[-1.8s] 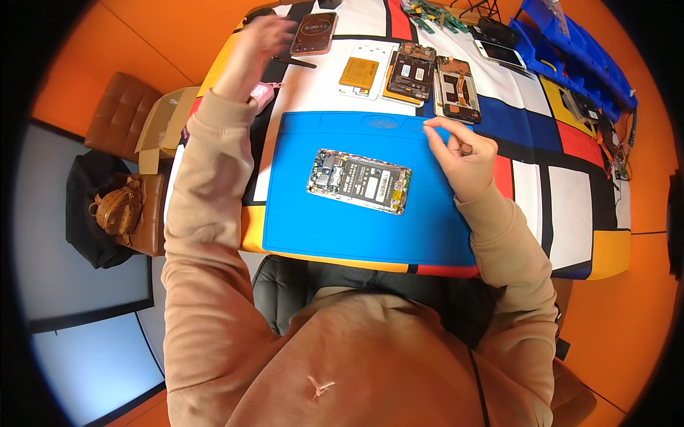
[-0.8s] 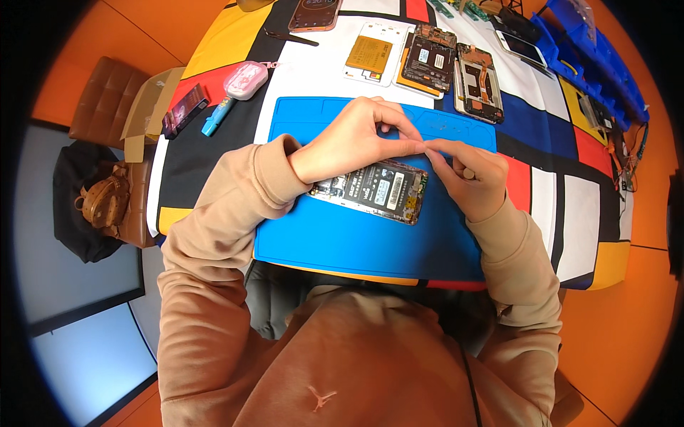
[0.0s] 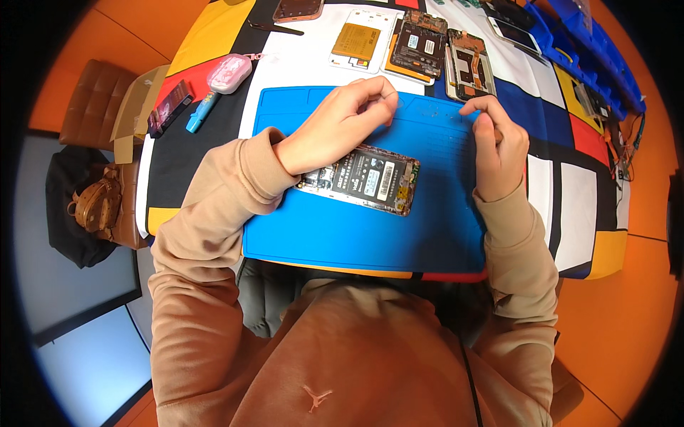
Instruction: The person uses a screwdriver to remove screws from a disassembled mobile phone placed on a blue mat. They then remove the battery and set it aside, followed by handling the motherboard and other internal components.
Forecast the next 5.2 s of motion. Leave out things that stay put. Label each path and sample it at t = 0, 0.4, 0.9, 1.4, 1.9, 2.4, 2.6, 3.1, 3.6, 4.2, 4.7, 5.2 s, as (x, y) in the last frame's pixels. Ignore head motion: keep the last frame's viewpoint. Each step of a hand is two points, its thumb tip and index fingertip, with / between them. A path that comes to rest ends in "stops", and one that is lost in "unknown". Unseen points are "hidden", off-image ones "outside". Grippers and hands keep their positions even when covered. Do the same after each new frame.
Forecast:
metal precision screwdriver: hidden (486, 129) (462, 136) (454, 149) (458, 141) (456, 142) (466, 149) (457, 161) (459, 160) (455, 161) (454, 164) (455, 168)
left hand: (393, 109)/(389, 118) (399, 126)/(396, 122) (392, 140)/(396, 131) (387, 143)/(391, 135) (391, 142)/(394, 133) (394, 137)/(404, 126) (388, 120)/(402, 114) (388, 154)/(409, 156) (389, 171)/(414, 175) stops
right hand: (477, 116)/(466, 118) (496, 86)/(471, 123) (441, 136)/(438, 129) (429, 147)/(429, 139) (438, 137)/(433, 136) (437, 137)/(435, 136) (450, 137)/(445, 146) (442, 139)/(437, 166) (433, 145)/(438, 158) (429, 146)/(436, 157) (428, 150)/(434, 159) (440, 152)/(437, 164)

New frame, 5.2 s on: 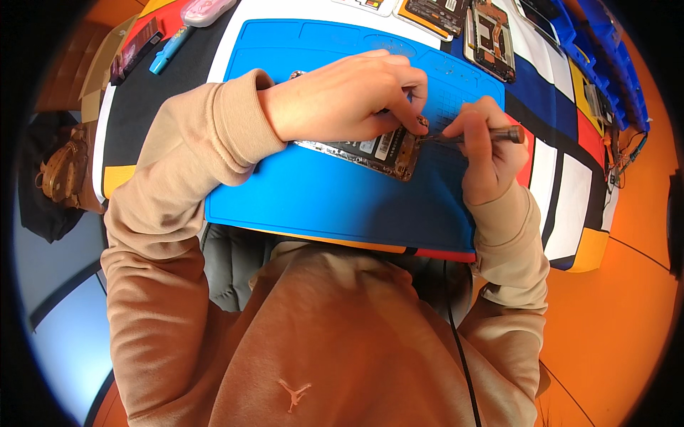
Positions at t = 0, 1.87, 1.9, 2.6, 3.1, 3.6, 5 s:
metal precision screwdriver: (473, 136) (466, 172) (466, 171) (459, 140) (454, 139) (452, 140) (456, 147)
right hand: (458, 114)/(452, 127) (432, 153)/(439, 171) (431, 153)/(439, 172) (466, 110)/(451, 128) (464, 109)/(441, 120) (462, 109)/(438, 120) (461, 120)/(443, 127)

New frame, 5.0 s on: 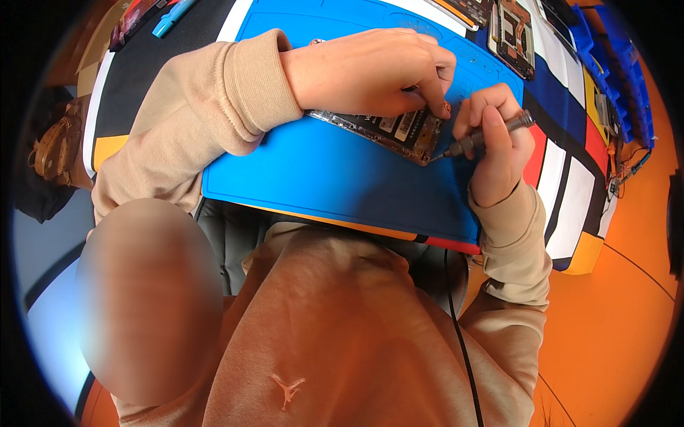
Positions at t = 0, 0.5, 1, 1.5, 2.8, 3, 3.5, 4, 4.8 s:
metal precision screwdriver: (479, 137) (483, 175) (484, 167) (475, 148) (477, 86) (465, 111) (466, 112) (459, 111) (463, 115)
left hand: (409, 102)/(432, 116) (413, 106)/(436, 115) (416, 100)/(441, 117) (403, 172)/(427, 138) (388, 177)/(422, 136) (387, 179)/(423, 141) unknown
right hand: (487, 109)/(466, 114) (444, 148)/(453, 140) (441, 154)/(489, 155) (465, 153)/(480, 132) (461, 111)/(478, 101) (448, 136)/(463, 119) (448, 135)/(464, 117) (462, 127)/(476, 109) (454, 122)/(465, 112)

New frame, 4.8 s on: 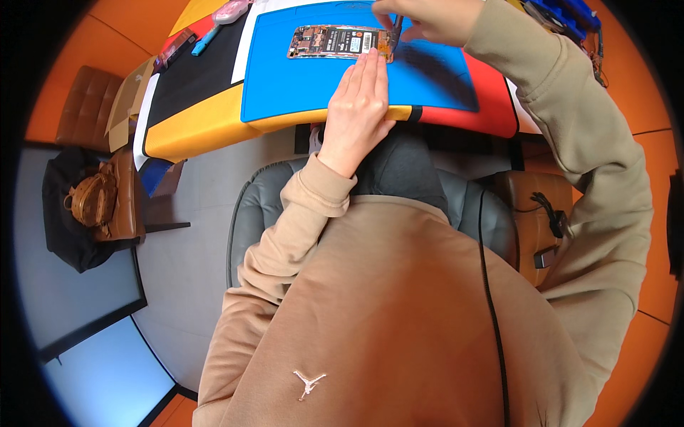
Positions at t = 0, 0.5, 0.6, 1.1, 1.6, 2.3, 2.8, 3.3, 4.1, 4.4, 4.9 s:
metal precision screwdriver: (397, 29) (394, 31) (396, 25) (396, 32) (396, 36) (420, 28) outside (382, 8) (372, 10) stops
right hand: (393, 34)/(398, 28) (398, 29)/(395, 19) (395, 32)/(392, 22) (397, 34)/(394, 22) (393, 36)/(393, 23) (420, 38)/(416, 33) outside outside/(369, 8) (382, 7)/(363, 12) stops

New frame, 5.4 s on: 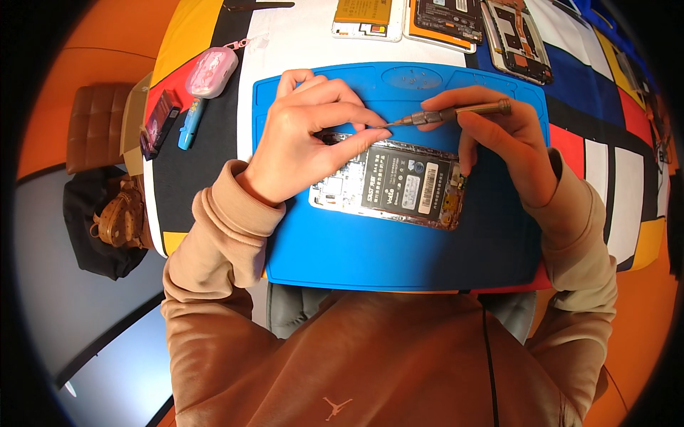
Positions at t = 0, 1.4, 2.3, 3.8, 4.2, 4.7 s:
metal precision screwdriver: (447, 114) (490, 232) (476, 236) (489, 232) (484, 235) (484, 228)
left hand: (372, 138)/(373, 127) (371, 127)/(374, 119) (336, 79)/(342, 82) (344, 86)/(350, 89) unknown
right hand: (469, 115)/(433, 111) (453, 235)/(452, 221) (444, 233)/(468, 243) (454, 229)/(480, 254) (463, 219)/(490, 241) (469, 212)/(505, 225)

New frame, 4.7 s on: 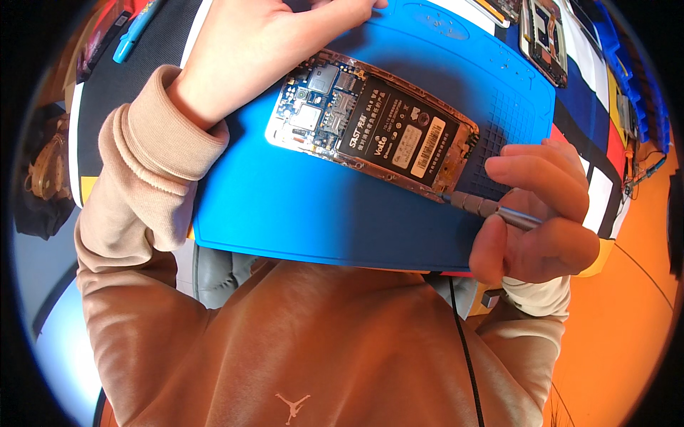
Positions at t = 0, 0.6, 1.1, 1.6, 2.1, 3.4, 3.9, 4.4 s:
metal precision screwdriver: (500, 212) (492, 185) (489, 167) (506, 105) (499, 104) stops
yellow phone battery: hidden hidden outside outside outside (392, 122) (389, 125) (383, 125)
left hand: (366, 2)/(365, 11) (365, 3)/(365, 14) outside outside outside (398, 87)/(349, 86) (396, 96)/(338, 80) (384, 103)/(318, 65)
right hand: (477, 189)/(536, 216) (484, 156)/(541, 173) (469, 148)/(516, 137) (519, 79)/(518, 77) (509, 78)/(517, 75) (511, 77)/(514, 71) stops

